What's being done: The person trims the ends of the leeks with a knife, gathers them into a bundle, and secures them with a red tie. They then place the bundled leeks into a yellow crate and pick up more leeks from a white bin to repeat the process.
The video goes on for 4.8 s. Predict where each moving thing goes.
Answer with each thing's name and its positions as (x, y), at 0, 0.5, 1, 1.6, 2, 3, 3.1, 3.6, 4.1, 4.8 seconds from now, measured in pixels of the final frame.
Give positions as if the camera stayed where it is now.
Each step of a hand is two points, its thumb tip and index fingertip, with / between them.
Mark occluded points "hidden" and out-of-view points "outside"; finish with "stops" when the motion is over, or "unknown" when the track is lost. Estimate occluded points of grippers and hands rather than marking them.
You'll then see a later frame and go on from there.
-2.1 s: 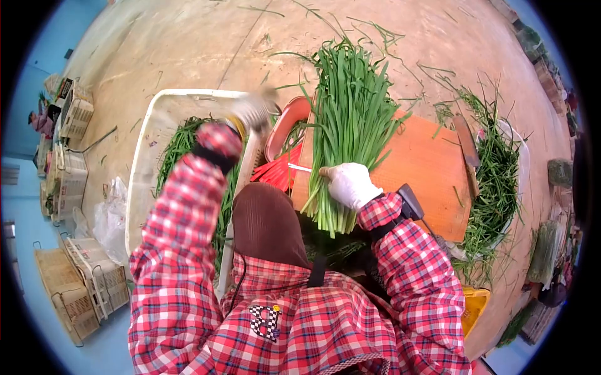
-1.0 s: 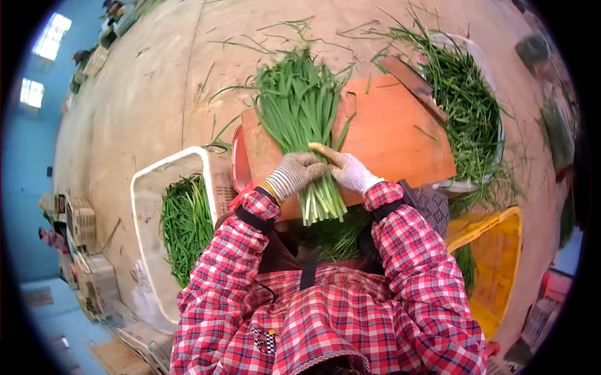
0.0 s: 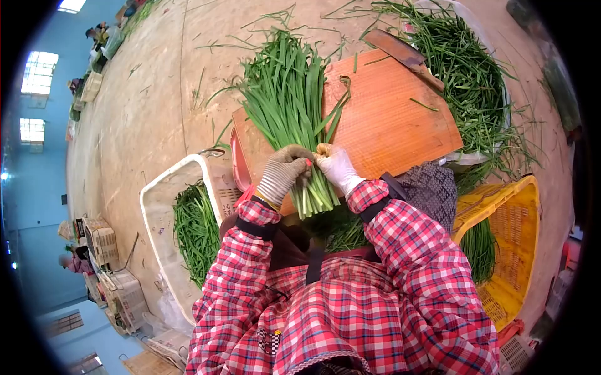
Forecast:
red tie: (308, 163) (334, 153) (334, 152) (327, 149) (319, 156) (308, 157) (311, 154) (314, 150) (297, 155) hidden
left hand: (306, 156)/(309, 153) (330, 151)/(331, 149) (330, 148)/(330, 146) (325, 147)/(324, 143) (316, 147)/(316, 143) (305, 158)/(299, 158) (298, 160)/(296, 163) (307, 155)/(303, 144) (295, 159)/(291, 151) (268, 165)/(270, 162)
right hand: (311, 153)/(316, 154) (332, 159)/(333, 143) (339, 153)/(339, 154) (329, 153)/(329, 147) (317, 154)/(316, 149) (313, 150)/(310, 154) (320, 144)/(318, 149) (330, 141)/(327, 144) (340, 163)/(337, 160) (336, 159)/(336, 157)

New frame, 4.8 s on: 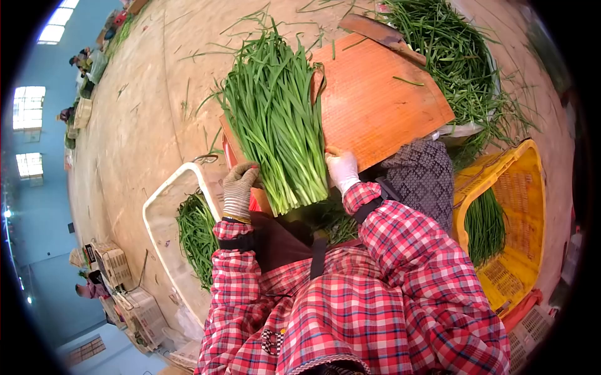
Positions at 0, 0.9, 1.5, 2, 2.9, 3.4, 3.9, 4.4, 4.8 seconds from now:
bundle of green leeks: (279, 124) (279, 112) (275, 113) (275, 111) (277, 109) (269, 113) (275, 114) stops
red tie: hidden (325, 145) (314, 143) (305, 147) (305, 147) hidden hidden hidden (309, 148)
left hand: (254, 166)/(256, 163) (320, 146)/(322, 144) (310, 148)/(311, 145) (304, 149)/(303, 146) (309, 151)/(297, 149) (302, 155)/(294, 157) (308, 152)/(300, 154) (306, 155)/(312, 150) (303, 144)/(303, 144)
right hand: (324, 150)/(324, 148) (326, 141)/(326, 137) (320, 143)/(316, 140) (308, 150)/(304, 146) (303, 143)/(301, 145) (300, 144)/(304, 143) (312, 142)/(311, 150) stops

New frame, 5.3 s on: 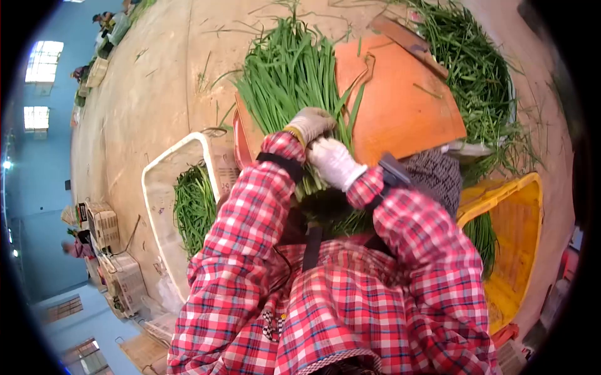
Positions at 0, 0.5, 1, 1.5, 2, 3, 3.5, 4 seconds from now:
bundle of green leeks: (295, 98) (298, 103) (302, 106) (300, 101) (299, 98) (302, 100) (291, 107) (290, 111)
red tie: (314, 139) (301, 144) (295, 143) (327, 145) (339, 145) (335, 149) (316, 164) (316, 155)
left hand: (335, 123)/(330, 122) (292, 148)/(293, 138) (299, 148)/(297, 141) (309, 152)/(310, 148) (332, 145)/(334, 142) (324, 149)/(329, 147) (311, 167)/(310, 163) (313, 160)/(312, 159)
right hand: (314, 160)/(311, 155) (311, 139)/(314, 136) (345, 126)/(348, 124) (316, 154)/(340, 142) (347, 145)/(351, 143) (338, 129)/(337, 126) (318, 137)/(318, 138) (318, 146)/(318, 144)

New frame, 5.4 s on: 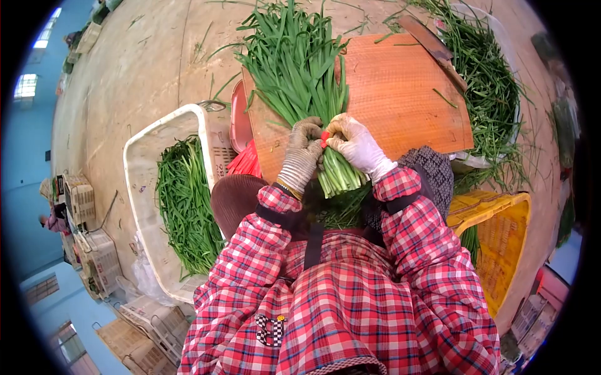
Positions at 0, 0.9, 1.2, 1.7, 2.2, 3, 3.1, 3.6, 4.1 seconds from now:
bundle of green leeks: (306, 92) (313, 89) (312, 86) (312, 87) (319, 90) (322, 86) stops
red tie: (325, 139) (329, 134) (328, 135) (338, 138) (337, 138) (343, 135) (335, 139) (342, 140) (344, 133)
left hand: (324, 141)/(321, 130) (332, 136)/(323, 142) (326, 138)/(324, 145) (326, 142)/(325, 151) (330, 146)/(319, 146) (339, 137)/(331, 145) (336, 141)/(326, 147) (342, 140)/(348, 133) (341, 129)/(341, 130)
right hand: (332, 138)/(330, 133) (331, 127)/(332, 126) (333, 124)/(333, 124) (347, 124)/(347, 130) (343, 125)/(345, 136) (344, 124)/(342, 131) (338, 126)/(336, 134) (341, 126)/(339, 134) (345, 124)/(341, 132)

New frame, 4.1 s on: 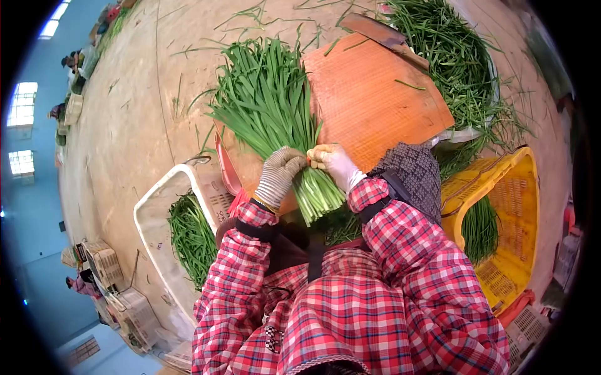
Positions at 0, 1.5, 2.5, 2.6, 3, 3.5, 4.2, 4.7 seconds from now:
bundle of green leeks: (278, 122) (268, 129) (264, 133) (265, 132) (275, 129) (303, 135) (193, 71) (173, 125)
red tie: (309, 159) hidden (302, 165) (302, 164) (304, 162) (310, 191) (317, 160) (324, 127)
left hand: (303, 158)/(305, 159) (300, 156)/(299, 152) (285, 155)/(287, 148) (286, 157)/(288, 148) (267, 162)/(270, 161) (293, 175)/(304, 165) (235, 135)/(223, 102) (279, 157)/(266, 130)
right hand: (309, 151)/(307, 159) (310, 154)/(304, 148) (314, 159)/(309, 156) (309, 159)/(311, 155) (312, 141)/(325, 148) (315, 153)/(301, 149) (228, 204)/(211, 95) (198, 160)/(179, 116)

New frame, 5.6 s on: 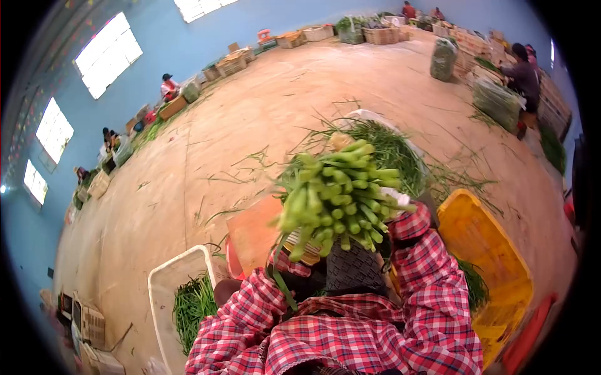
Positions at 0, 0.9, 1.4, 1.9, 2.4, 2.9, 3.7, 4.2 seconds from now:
bundle of green leeks: (333, 195) (515, 290) (471, 253) (464, 259) (462, 264) (453, 244) hidden hidden
red tie: hidden (508, 276) (465, 248) (455, 249) (441, 259) (448, 239) hidden hidden
left hand: (340, 211)/(332, 186) (416, 249)/(412, 220) (413, 243)/(413, 224) (415, 241)/(415, 223) (413, 243)/(413, 225) (392, 245)/(393, 224) (241, 275)/(242, 268) (247, 274)/(249, 270)
right hand: (358, 185)/(346, 162) (505, 284)/(517, 261) (463, 254)/(472, 234) (451, 252)/(463, 234) (446, 248)/(458, 237) (453, 216)/(451, 224) (232, 279)/(232, 278) (235, 286)/(237, 285)

